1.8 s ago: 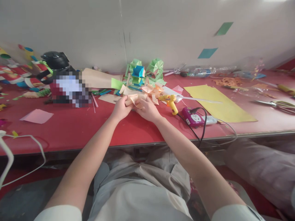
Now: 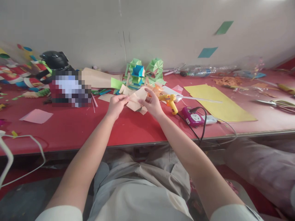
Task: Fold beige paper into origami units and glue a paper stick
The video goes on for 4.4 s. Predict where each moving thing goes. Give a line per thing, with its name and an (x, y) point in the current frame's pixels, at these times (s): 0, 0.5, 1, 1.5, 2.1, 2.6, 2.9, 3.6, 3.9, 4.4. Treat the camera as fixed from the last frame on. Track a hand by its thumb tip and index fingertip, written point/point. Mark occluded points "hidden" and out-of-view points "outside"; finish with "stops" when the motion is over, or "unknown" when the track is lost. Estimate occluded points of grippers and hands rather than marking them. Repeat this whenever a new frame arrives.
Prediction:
left hand: (130, 97)/(131, 97) (128, 96)/(129, 95) (132, 98)/(130, 96) (136, 101)/(134, 97) (133, 98)/(131, 97) (135, 100)/(133, 97) (137, 102)/(134, 98) (135, 102)/(133, 98) (136, 104)/(134, 103) (131, 102)/(134, 102)
right hand: (138, 99)/(143, 89) (138, 101)/(142, 91) (138, 101)/(140, 92) (137, 102)/(137, 98) (137, 101)/(137, 99) (137, 102)/(137, 99) (136, 103)/(137, 99) (139, 99)/(139, 100) (142, 95)/(141, 101) (138, 98)/(139, 104)

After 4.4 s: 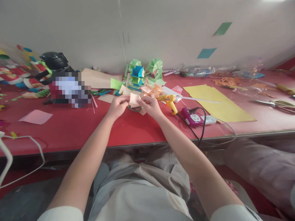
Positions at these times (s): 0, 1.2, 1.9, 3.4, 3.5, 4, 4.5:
left hand: (130, 102)/(133, 102) (136, 102)/(134, 100) (134, 98)/(132, 98) (137, 101)/(137, 101) (136, 101)/(136, 100) (133, 98)/(132, 100) (133, 100)/(131, 102)
right hand: (137, 99)/(139, 105) (136, 102)/(140, 106) (138, 104)/(138, 101) (138, 100)/(137, 99) (137, 100)/(136, 101) (137, 102)/(137, 106) (138, 101)/(137, 104)

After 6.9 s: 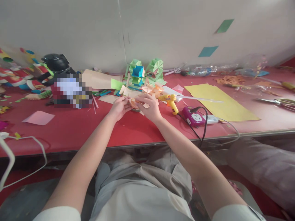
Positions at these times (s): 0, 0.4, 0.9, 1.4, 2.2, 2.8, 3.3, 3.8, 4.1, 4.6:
beige origami paper: (134, 103) (137, 101) (137, 101) (138, 103) (139, 104) (138, 106) (139, 107) (137, 106) (137, 104) (133, 99)
left hand: (130, 99)/(130, 99) (138, 102)/(137, 98) (136, 99)/(135, 99) (137, 99)/(134, 100) (139, 101)/(135, 103) (138, 103)/(138, 98) (139, 102)/(137, 100) (137, 102)/(136, 99) (135, 100)/(134, 99) (128, 97)/(127, 95)
right hand: (136, 102)/(134, 100) (141, 98)/(137, 95) (139, 99)/(139, 92) (140, 98)/(140, 99) (140, 99)/(143, 100) (137, 100)/(140, 103) (137, 102)/(139, 103) (138, 104)/(138, 103) (139, 104)/(135, 102) (135, 103)/(133, 102)

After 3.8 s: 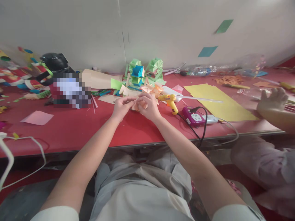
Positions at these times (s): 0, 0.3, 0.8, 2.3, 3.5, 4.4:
beige origami paper: (137, 106) (137, 104) (133, 99) (137, 100) stops
left hand: (136, 101)/(136, 99) (135, 100)/(134, 99) (128, 97)/(127, 95) (133, 99)/(132, 96) (131, 99)/(130, 96) (131, 98)/(129, 94)

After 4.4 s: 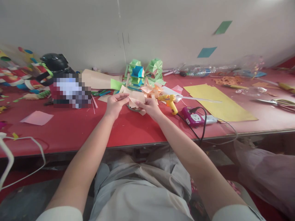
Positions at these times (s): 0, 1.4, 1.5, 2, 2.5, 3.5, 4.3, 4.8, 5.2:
beige origami paper: (136, 99) (134, 100) (134, 100) (133, 102) (132, 103) (133, 108) stops
left hand: (131, 99)/(129, 95) (136, 105)/(134, 101) (136, 105)/(134, 102) (136, 108)/(134, 103) (137, 106)/(134, 105) (139, 111)/(136, 108) (139, 110)/(134, 110) (139, 107)/(135, 102) (137, 104)/(134, 104)
right hand: (135, 102)/(137, 104) (139, 99)/(139, 99) (138, 100)/(138, 100) (138, 101)/(137, 102) (136, 102)/(136, 103) (135, 102)/(137, 106) (136, 100)/(138, 105) (134, 104)/(136, 105) (134, 104)/(137, 108)

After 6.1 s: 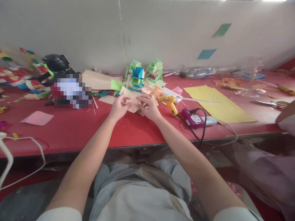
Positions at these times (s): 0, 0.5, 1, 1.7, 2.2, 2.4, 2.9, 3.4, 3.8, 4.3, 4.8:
beige origami paper: (133, 104) (134, 107) (135, 110) (133, 120) (133, 120) (133, 120) (134, 120) (133, 120) (132, 121) (132, 115) (133, 110)
left hand: (132, 103)/(130, 100) (134, 105)/(133, 101) (138, 107)/(134, 107) (131, 116)/(129, 116) (126, 117)/(129, 118) (128, 118)/(130, 119) (130, 119)/(129, 123) (131, 119)/(130, 114) (129, 120)/(130, 115) (134, 112)/(132, 111) (132, 109)/(133, 109)
right hand: (136, 104)/(135, 99) (137, 104)/(134, 104) (136, 104)/(136, 104) (137, 114)/(134, 116) (138, 116)/(136, 119) (138, 116)/(135, 118) (141, 118)/(136, 120) (137, 115)/(135, 114) (137, 117)/(135, 114) (134, 112)/(136, 111) (138, 108)/(137, 109)

